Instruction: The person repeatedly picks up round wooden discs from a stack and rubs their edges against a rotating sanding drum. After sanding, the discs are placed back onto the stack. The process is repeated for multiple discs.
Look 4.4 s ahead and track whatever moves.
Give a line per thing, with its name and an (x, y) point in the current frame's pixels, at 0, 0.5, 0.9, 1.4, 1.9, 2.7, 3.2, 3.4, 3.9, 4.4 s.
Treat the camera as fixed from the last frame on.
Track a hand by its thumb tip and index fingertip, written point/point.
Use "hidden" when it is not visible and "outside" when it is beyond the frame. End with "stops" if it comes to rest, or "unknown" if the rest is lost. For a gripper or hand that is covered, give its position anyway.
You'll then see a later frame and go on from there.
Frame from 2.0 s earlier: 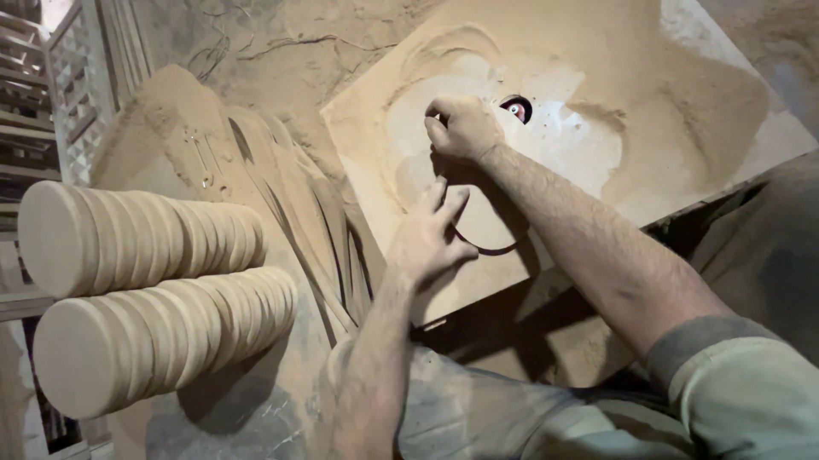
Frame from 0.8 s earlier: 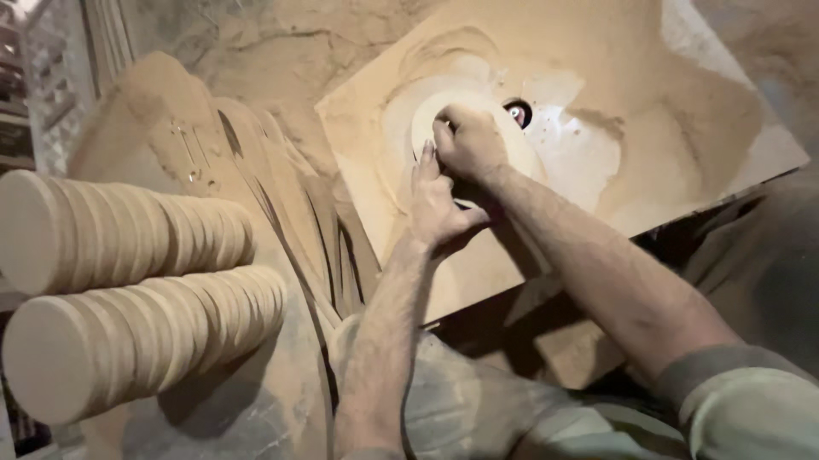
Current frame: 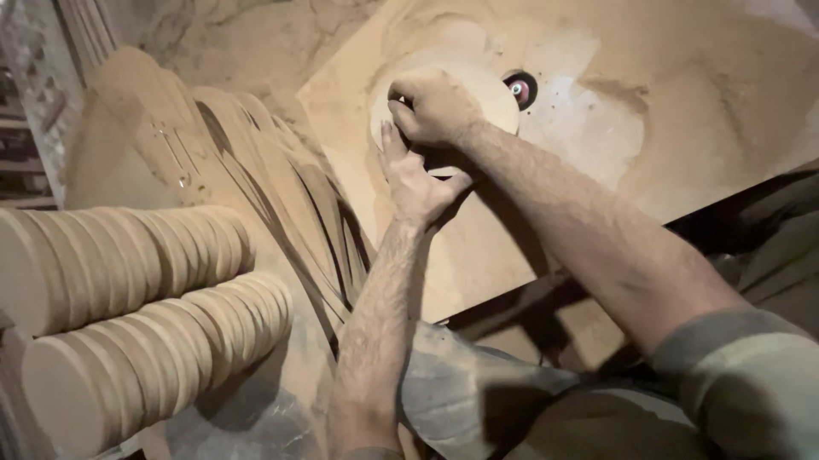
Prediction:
oval wooden disc: (445, 118) (461, 161) (452, 159) (452, 149) (447, 148) (464, 198) (466, 176) (463, 159) (462, 140) (479, 175)
left hand: (471, 176)/(438, 133) (485, 217)/(430, 153) (455, 220)/(428, 135) (466, 212)/(406, 124) (478, 205)/(426, 179) (468, 243)/(437, 185) (473, 192)/(447, 156) (476, 174)/(452, 166) (473, 155)/(446, 143) (467, 189)/(442, 151)
right hand: (395, 105)/(396, 101) (422, 144)/(422, 139) (421, 141)/(427, 140) (407, 140)/(410, 135) (404, 128)/(407, 128) (425, 166)/(423, 161) (416, 139)/(419, 138) (408, 121)/(414, 123) (408, 94)/(408, 93) (477, 233)/(468, 203)

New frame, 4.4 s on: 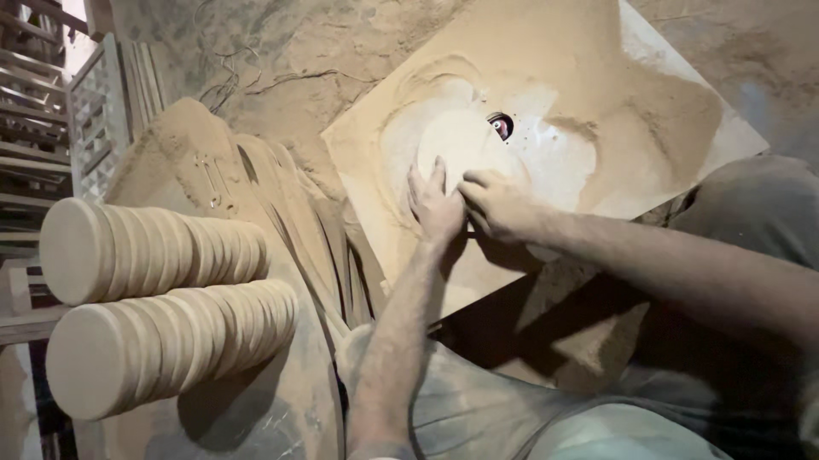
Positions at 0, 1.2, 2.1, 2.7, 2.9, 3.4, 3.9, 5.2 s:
oval wooden disc: (468, 169) (476, 170) (474, 180) (469, 176) (455, 214) (415, 340) (98, 392) hidden
left hand: (462, 185)/(439, 156) (489, 206)/(458, 146) (479, 227)/(479, 156) (484, 200)/(458, 161) (483, 245)/(443, 199) (398, 386)/(372, 350) (72, 438)/(49, 426) outside
right hand: (466, 211)/(458, 188) (506, 224)/(492, 194) (498, 222)/(486, 187) (495, 231)/(489, 214) (494, 244)/(477, 201) (459, 328)/(438, 287) (486, 329)/(468, 306) (539, 310)/(526, 279)

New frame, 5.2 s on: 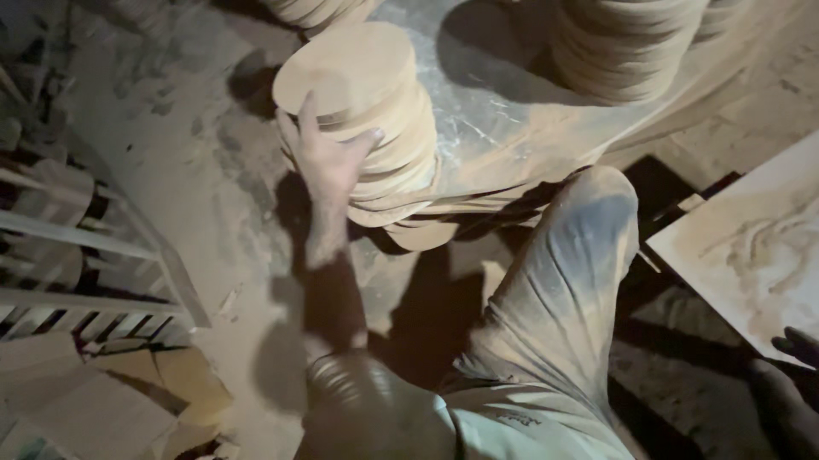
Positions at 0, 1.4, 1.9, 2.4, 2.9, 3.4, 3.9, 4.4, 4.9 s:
oval wooden disc: (343, 69) hidden outside outside outside outside outside outside outside
left hand: (377, 135)/(309, 92) (769, 274)/outside outside (803, 305)/outside outside outside outside outside outside
right hand: (755, 367)/(788, 347) outside outside outside outside outside outside outside outside

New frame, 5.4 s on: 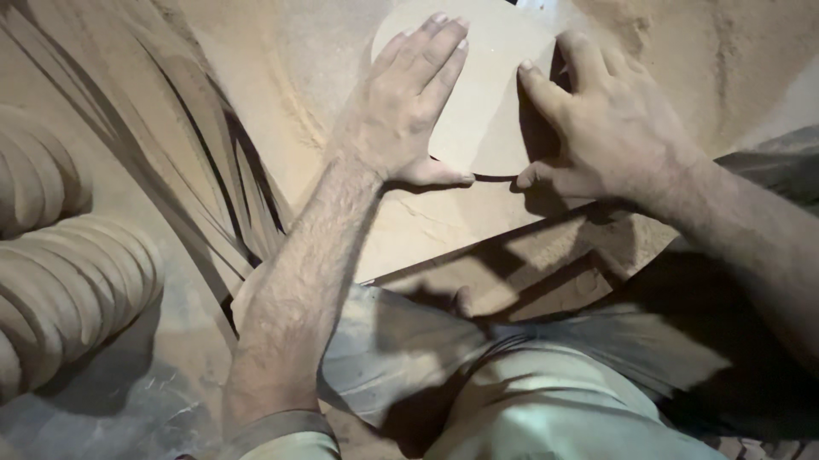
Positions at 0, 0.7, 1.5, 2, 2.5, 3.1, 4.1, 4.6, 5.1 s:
oval wooden disc: (480, 83) (464, 85) (470, 98) (462, 91) (469, 87) (447, 84) (438, 66) (442, 89) (448, 79)
left hand: (460, 181)/(456, 46) (490, 167)/(432, 43) (494, 180)/(436, 64) (457, 186)/(457, 51) (465, 178)/(434, 44) (473, 163)/(408, 57) (455, 118)/(394, 45) (448, 172)/(420, 59) (473, 132)/(419, 56)
right hand: (525, 184)/(532, 65) (561, 150)/(511, 102) (553, 176)/(520, 124) (544, 158)/(498, 112) (545, 162)/(486, 99) (520, 148)/(481, 93) (534, 171)/(462, 92) (506, 155)/(470, 94) (515, 148)/(490, 83)

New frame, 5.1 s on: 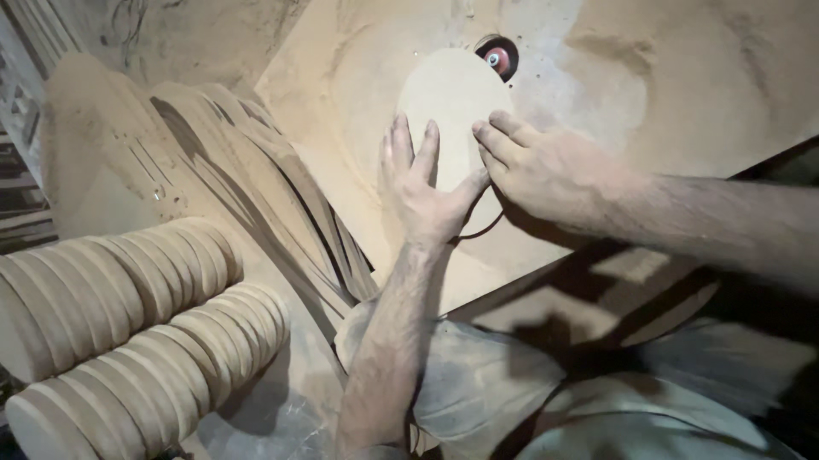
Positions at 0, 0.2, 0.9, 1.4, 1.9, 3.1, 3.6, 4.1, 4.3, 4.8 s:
oval wooden disc: (456, 141) (450, 134) (449, 125) (475, 165) (450, 138) (391, 178) (410, 154) (427, 134) (433, 126) (438, 139)
left hand: (488, 174)/(434, 127) (488, 158)/(428, 122) (472, 141)/(433, 114) (495, 184)/(460, 152) (471, 175)/(447, 117) (475, 166)/(445, 143) unknown
right hand: (519, 183)/(487, 138) (551, 196)/(516, 151) (510, 203)/(488, 161) (533, 237)/(508, 192) (530, 204)/(500, 168) (566, 226)/(526, 192) (668, 289)/(641, 257) outside outside (728, 315)/(723, 280)

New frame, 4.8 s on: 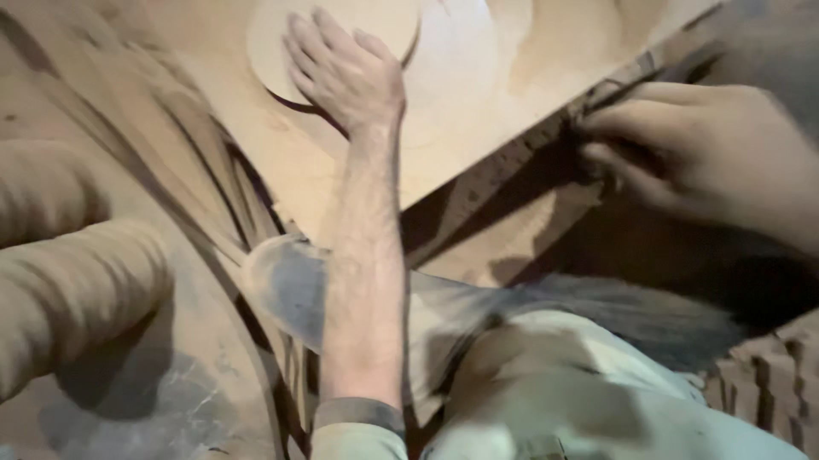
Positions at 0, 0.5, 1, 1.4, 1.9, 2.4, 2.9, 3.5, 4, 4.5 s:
oval wooden disc: (333, 45) (335, 31) (367, 49) (364, 34) (370, 45) (380, 53) (379, 28) (363, 26) (391, 31) (373, 31)
left hand: (359, 38)/(316, 15) (374, 44)/(316, 15) (378, 127)/(363, 16) (403, 110)/(351, 11) (404, 72)/(350, 25) (412, 102)/(362, 28) (385, 67)/(379, 23) (369, 75)/(330, 15) (375, 103)/(338, 20) (393, 105)/(329, 27)
right hand: (601, 160)/(596, 129) (403, 80)/(405, 28) (442, 121)/(409, 50) (433, 89)/(403, 16) (416, 72)/(408, 40) (446, 83)/(414, 22) (361, 43)/outside outside (351, 5)/outside (324, 5)/outside

